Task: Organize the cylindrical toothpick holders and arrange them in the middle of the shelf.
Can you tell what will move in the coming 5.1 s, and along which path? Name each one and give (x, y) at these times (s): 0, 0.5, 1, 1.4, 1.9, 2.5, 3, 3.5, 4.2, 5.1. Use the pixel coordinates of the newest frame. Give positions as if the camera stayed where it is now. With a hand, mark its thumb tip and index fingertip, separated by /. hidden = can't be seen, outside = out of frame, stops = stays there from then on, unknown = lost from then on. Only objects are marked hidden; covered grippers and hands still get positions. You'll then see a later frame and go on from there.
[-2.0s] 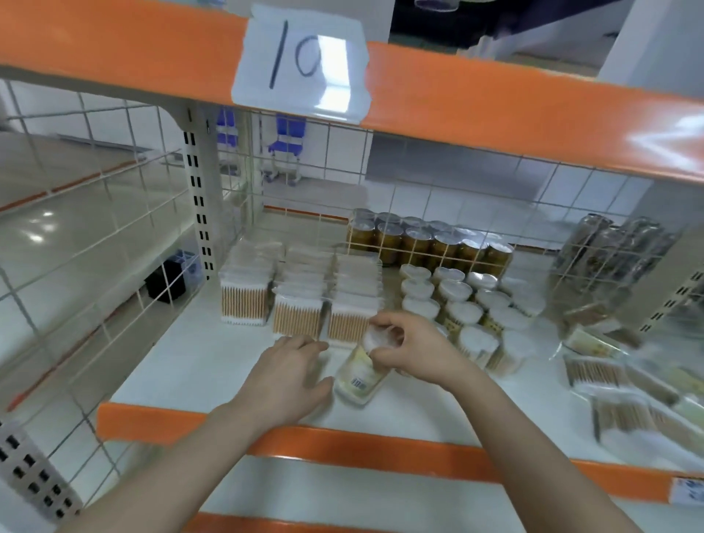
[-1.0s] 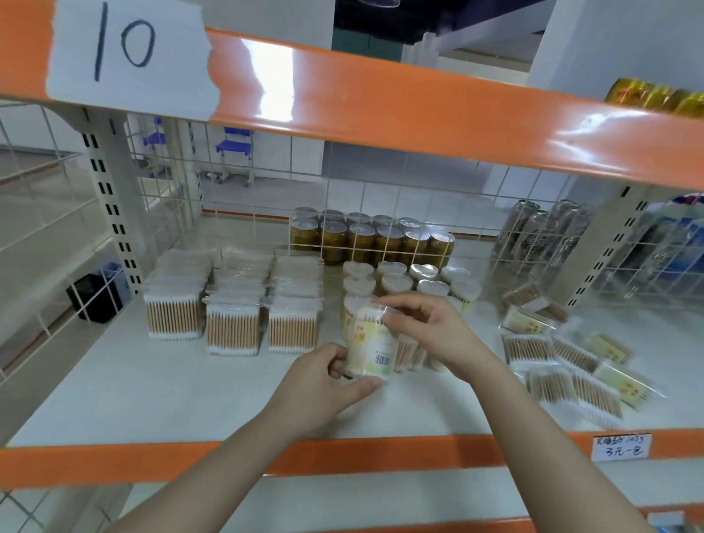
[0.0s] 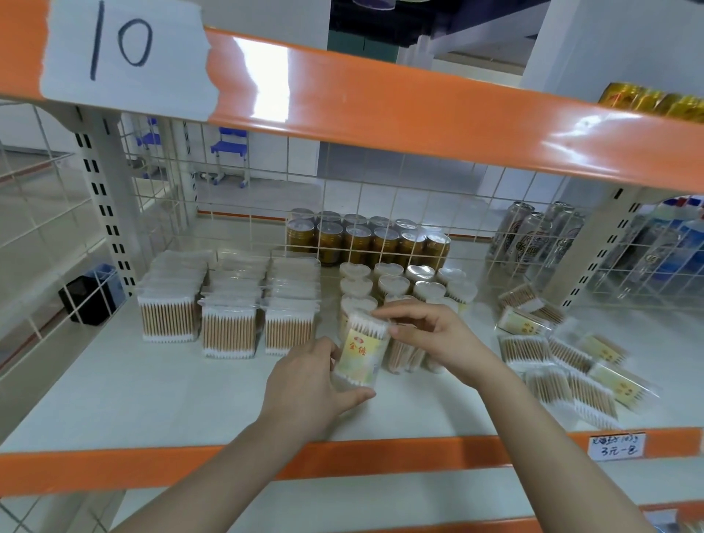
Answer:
heart-shaped clear toothpick holder with yellow label: (361, 349) (389, 354) (478, 362) (506, 345) (483, 325) (475, 324) (471, 319) stops
left hand: (376, 382)/(341, 347) (408, 385)/(372, 346) (404, 377)/(403, 372) (426, 359)/(428, 354) (457, 341)/(444, 338) (481, 323)/(455, 310) (471, 327)/(453, 328) (514, 339)/(507, 332) (576, 373)/(567, 353) (572, 371)/(576, 348)
right hand: (386, 329)/(372, 309) (407, 329)/(402, 318) (486, 341)/(477, 326) (510, 339)/(503, 311) (483, 323)/(482, 298) (482, 333)/(484, 318) (478, 322)/(477, 304) (552, 323)/(545, 307) (634, 380)/(629, 355) (655, 398)/(653, 369)

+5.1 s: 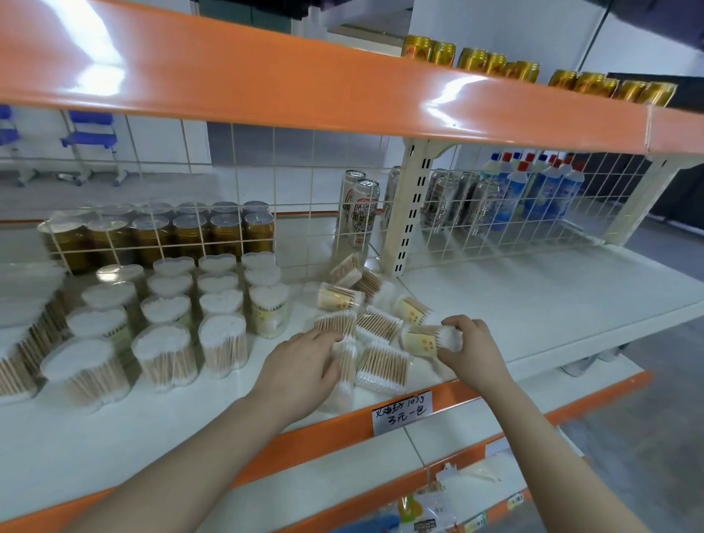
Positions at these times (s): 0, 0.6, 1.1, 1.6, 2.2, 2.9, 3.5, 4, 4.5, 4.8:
heart-shaped clear toothpick holder with yellow label: (431, 341) (411, 324) (335, 326) (283, 330) (266, 334) (271, 344) (279, 336) (280, 346) (265, 348) (273, 337)
left hand: (339, 349)/(350, 321) (328, 346)/(336, 320) (324, 363)/(308, 324) (293, 356)/(281, 350) (283, 366)/(261, 341) (268, 372)/(251, 329) (199, 360)/(217, 343) (209, 360)/(228, 344) (213, 353)/(228, 347) (215, 358)/(230, 346)
right hand: (441, 353)/(443, 323) (416, 318)/(424, 292) (344, 292)/(347, 284) (291, 285)/(308, 300) (275, 290)/(277, 300) (281, 313)/(284, 300) (271, 326)/(284, 305) (293, 341)/(287, 309) (261, 353)/(274, 329) (265, 341)/(279, 312)

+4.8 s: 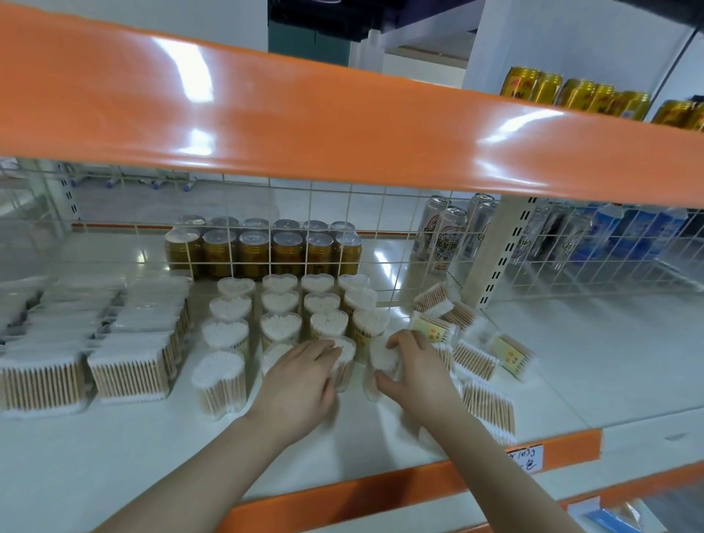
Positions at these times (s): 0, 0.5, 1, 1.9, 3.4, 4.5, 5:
heart-shaped clear toothpick holder with yellow label: (442, 422) (442, 422) (442, 422) (442, 422) (440, 402) (435, 370) (441, 378)
left hand: (334, 384)/(341, 371) (333, 375)/(339, 366) (348, 376)/(355, 369) (422, 400)/(420, 404) (383, 422)/(374, 387) (429, 409)/(407, 364) (442, 410)/(418, 399)
right hand: (375, 370)/(387, 342) (371, 360)/(385, 332) (433, 357)/(432, 334) (492, 405)/(484, 375) (431, 408)/(430, 376) (451, 364)/(447, 332) (455, 344)/(450, 335)

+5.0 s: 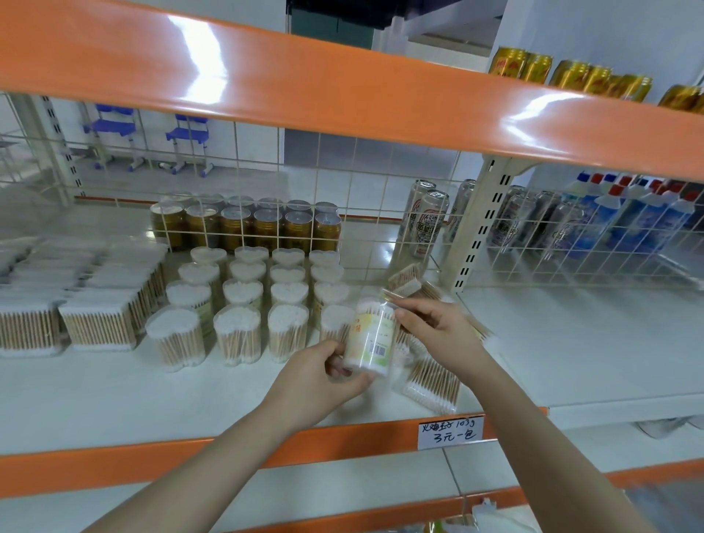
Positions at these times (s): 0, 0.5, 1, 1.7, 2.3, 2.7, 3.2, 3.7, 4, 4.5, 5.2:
heart-shaped clear toothpick holder with yellow label: (371, 339) (370, 343) (367, 350) (384, 346) (400, 287) (379, 264) (363, 261) (364, 273) stops
left hand: (373, 371)/(357, 361) (377, 380)/(351, 362) (377, 379)/(347, 343) (393, 374)/(364, 341) (348, 326)/(345, 321) (335, 308)/(332, 314) (335, 295)/(329, 298) (333, 302)/(332, 315) (333, 302)/(331, 316) (333, 303)/(329, 314) (355, 304)/(354, 311)
right hand: (393, 311)/(385, 300) (397, 315)/(382, 305) (402, 324)/(390, 312) (401, 325)/(402, 317) (413, 272)/(414, 263) (383, 254)/(387, 239) (361, 254)/(367, 243) (364, 273)/(368, 257) (362, 271)/(367, 260) (360, 270)/(364, 259) (402, 285)/(397, 273)

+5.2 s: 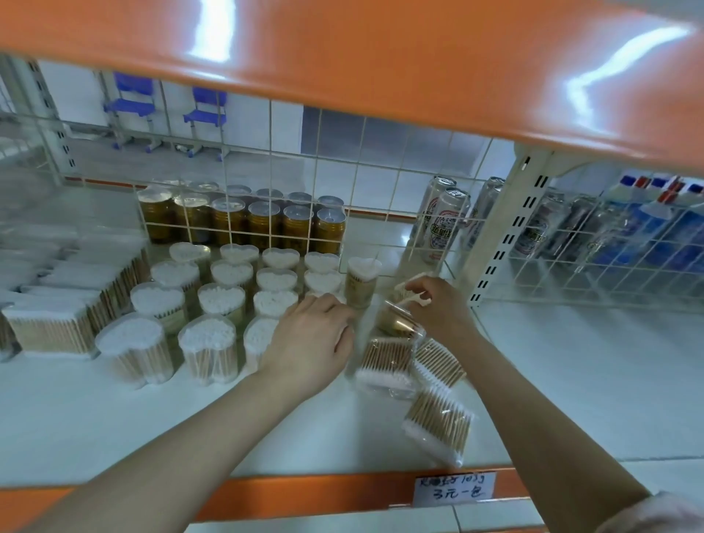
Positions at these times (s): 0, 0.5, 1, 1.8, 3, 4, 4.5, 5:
flat toothpick pack with green and white label: (386, 362) (386, 362) (384, 363) (402, 348) (368, 376) (345, 378) (312, 386) (169, 380)
left hand: (348, 328)/(348, 333) (366, 372)/(374, 360) (322, 394)/(334, 383) (347, 404)/(350, 361) (337, 396)/(325, 419) (307, 401)/(307, 387) (306, 428)/(285, 382) (164, 425)/(152, 398)
right hand: (409, 300)/(404, 285) (408, 361)/(401, 335) (403, 388)/(381, 349) (421, 344)/(410, 319) (394, 341)/(382, 335) (370, 356)/(368, 344) (329, 343)/(340, 350) (189, 326)/(190, 332)

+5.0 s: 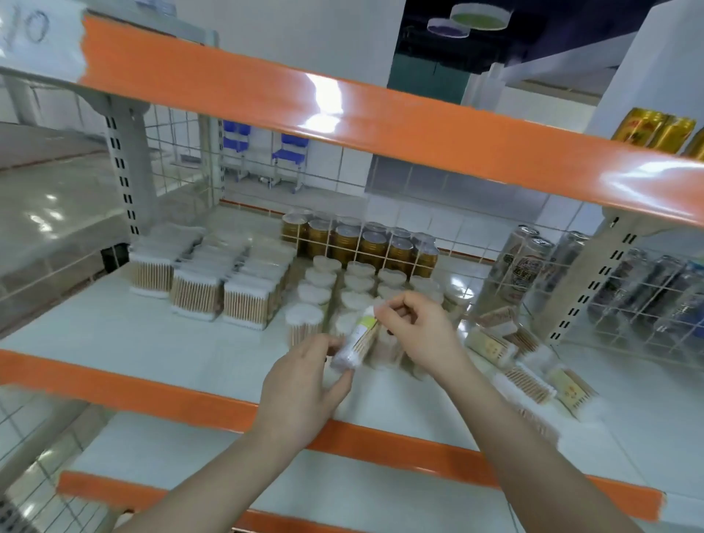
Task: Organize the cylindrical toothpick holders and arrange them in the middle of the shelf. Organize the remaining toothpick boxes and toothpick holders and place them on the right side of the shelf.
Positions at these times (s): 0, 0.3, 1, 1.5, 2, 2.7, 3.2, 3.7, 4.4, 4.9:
flat toothpick pack with green and white label: (357, 339) (295, 322) (255, 325) (193, 310) (148, 287) (145, 285) (148, 282) (148, 282) (148, 282) hidden
left hand: (352, 368)/(343, 349) (281, 345)/(280, 338) (177, 351)/(190, 334) (128, 332)/(141, 317) (99, 307)/(106, 292) (104, 303)/(109, 291) (129, 311)/(146, 305) (153, 327)/(163, 319) (313, 361)/(319, 359) (436, 396)/(445, 378)
right hand: (374, 305)/(376, 309) (310, 307)/(307, 293) (251, 307)/(249, 290) (187, 286)/(188, 272) (140, 265)/(145, 254) (144, 262)/(144, 249) (194, 278)/(190, 256) (214, 260)/(212, 247) (401, 312)/(394, 304) (530, 385)/(518, 371)

